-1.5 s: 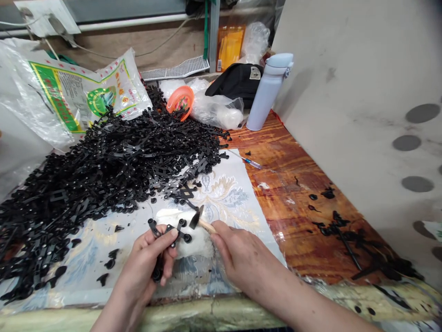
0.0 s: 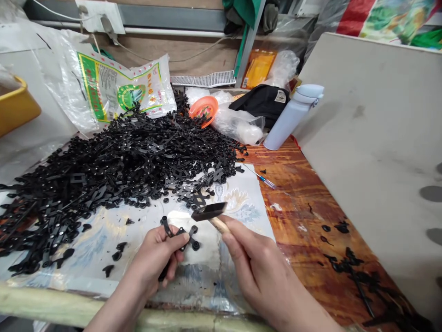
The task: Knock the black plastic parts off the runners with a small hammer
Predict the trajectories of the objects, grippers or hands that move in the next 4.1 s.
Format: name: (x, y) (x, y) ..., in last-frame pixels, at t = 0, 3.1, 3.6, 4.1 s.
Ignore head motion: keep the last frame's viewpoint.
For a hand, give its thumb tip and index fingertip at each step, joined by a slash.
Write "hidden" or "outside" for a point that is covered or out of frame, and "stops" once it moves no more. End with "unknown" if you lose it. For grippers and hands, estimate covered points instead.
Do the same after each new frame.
small hammer with wooden handle: (218, 223) (257, 216) stops
black plastic hinged linkage: (170, 244) (143, 258) (96, 265) (89, 270)
right hand: (222, 238)/(209, 229) (146, 265)/(143, 266) (128, 212)/(133, 205) (120, 216)/(116, 218)

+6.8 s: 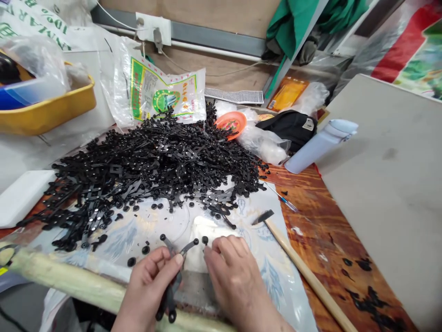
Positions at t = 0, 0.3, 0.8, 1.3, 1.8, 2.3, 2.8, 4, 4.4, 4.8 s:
small hammer with wooden handle: (280, 238) (280, 238) (280, 238) (280, 238) (273, 233) (264, 231) (223, 286) (230, 259) (229, 259) (224, 253)
black plastic hinged linkage: (172, 272) (190, 282) (208, 290) (207, 302) (196, 296) (192, 288) (180, 288) (188, 285) (190, 284) (188, 280)
left hand: (186, 253)/(173, 268) (208, 260)/(192, 278) (219, 271)/(216, 274) (225, 285)/(217, 295) (214, 270)/(206, 275) (208, 261)/(199, 261) (193, 260)/(185, 263) (204, 253)/(196, 263) (209, 254)/(196, 264) (206, 253)/(193, 265)
right hand: (212, 255)/(206, 265) (229, 251)/(221, 246) (236, 261)/(232, 265) (236, 251)/(229, 269) (268, 240)/(268, 229) (279, 236)/(277, 236) (244, 296)/(232, 300) (250, 275)/(236, 272) (252, 276)/(236, 268) (250, 268)/(233, 259)

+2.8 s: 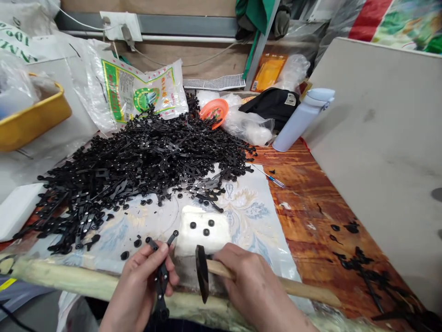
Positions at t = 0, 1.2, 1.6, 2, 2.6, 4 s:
small hammer with wooden handle: (218, 268) (225, 242) (224, 242) (215, 236) (217, 221) (200, 237)
black plastic hinged linkage: (162, 272) (170, 268) (171, 267) (171, 265) (169, 265) (165, 265)
left hand: (173, 245)/(169, 250) (184, 238)/(180, 248) (189, 238)/(179, 249) (187, 238)/(177, 251) stops
right hand: (230, 272)/(218, 277) (231, 252)/(222, 252) (233, 252)/(221, 248) (225, 244)/(212, 240) (219, 233)/(207, 228) (211, 241)/(202, 236)

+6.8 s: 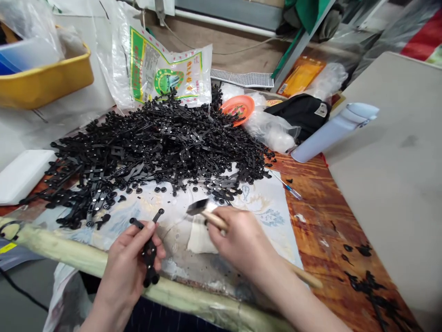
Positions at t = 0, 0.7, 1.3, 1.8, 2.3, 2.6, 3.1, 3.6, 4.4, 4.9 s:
small hammer with wooden handle: (213, 218) (252, 227) (245, 229) (249, 232) (244, 242) (244, 239) (257, 224) (225, 221) (230, 221) (245, 229)
black plastic hinged linkage: (148, 247) (204, 270) (217, 268) (216, 266) (210, 267) (209, 267) (205, 264) (211, 263) stops
left hand: (159, 224)/(155, 227) (221, 243)/(212, 255) (232, 241)/(221, 257) (235, 241)/(221, 253) (229, 240)/(216, 252) (226, 240)/(213, 254) (225, 240)/(212, 255) (227, 240)/(214, 252) (232, 241)/(216, 252) (228, 241)/(214, 255)
right hand: (216, 226)/(215, 234) (252, 237)/(249, 244) (255, 243)/(248, 242) (257, 244)/(249, 245) (259, 254)/(248, 255) (263, 246)/(252, 250) (257, 237)/(254, 242) (230, 242)/(221, 235) (232, 243)/(231, 234) (247, 246)/(245, 244)

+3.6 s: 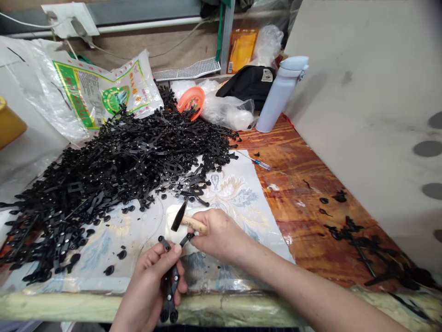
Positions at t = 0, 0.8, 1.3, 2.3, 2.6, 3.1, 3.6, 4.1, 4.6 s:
small hammer with wooden handle: (192, 222) (193, 222) (209, 224) (191, 221) (204, 211) (209, 230) (205, 228) (215, 230) (214, 215)
right hand: (200, 241)/(190, 238) (197, 243)/(195, 234) (213, 240)/(211, 239) (200, 239)/(192, 236) (201, 234)/(203, 230) (217, 239)/(206, 238) (213, 236)/(202, 232) (217, 239)/(204, 230) (219, 219)/(208, 222)

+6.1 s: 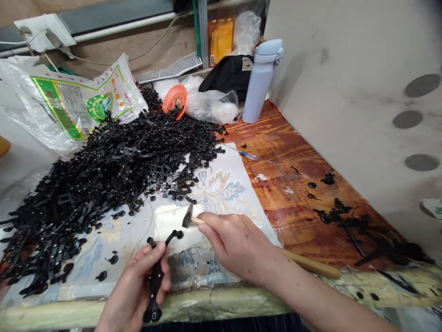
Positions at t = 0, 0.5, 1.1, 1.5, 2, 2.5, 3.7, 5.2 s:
small hammer with wooden handle: (197, 221) (200, 221) (199, 223) (187, 234) (189, 219) (183, 236) (234, 203) (235, 192)
black plastic hinged linkage: (156, 272) (157, 270) (158, 271) (157, 273) (154, 275) (153, 275) (130, 272) (160, 264)
left hand: (171, 242)/(168, 256) (172, 239)/(167, 255) (175, 242)/(166, 255) (173, 241)/(165, 256) (169, 241)/(165, 256) (168, 242)/(162, 259) (142, 241)/(145, 255) (168, 254)/(160, 275)
right hand: (204, 225)/(201, 229) (205, 227)/(204, 231) (205, 228)/(203, 228) (201, 241)/(190, 231) (193, 229)/(189, 232) (193, 239)/(191, 239) (189, 200)/(184, 200) (232, 196)/(238, 184)

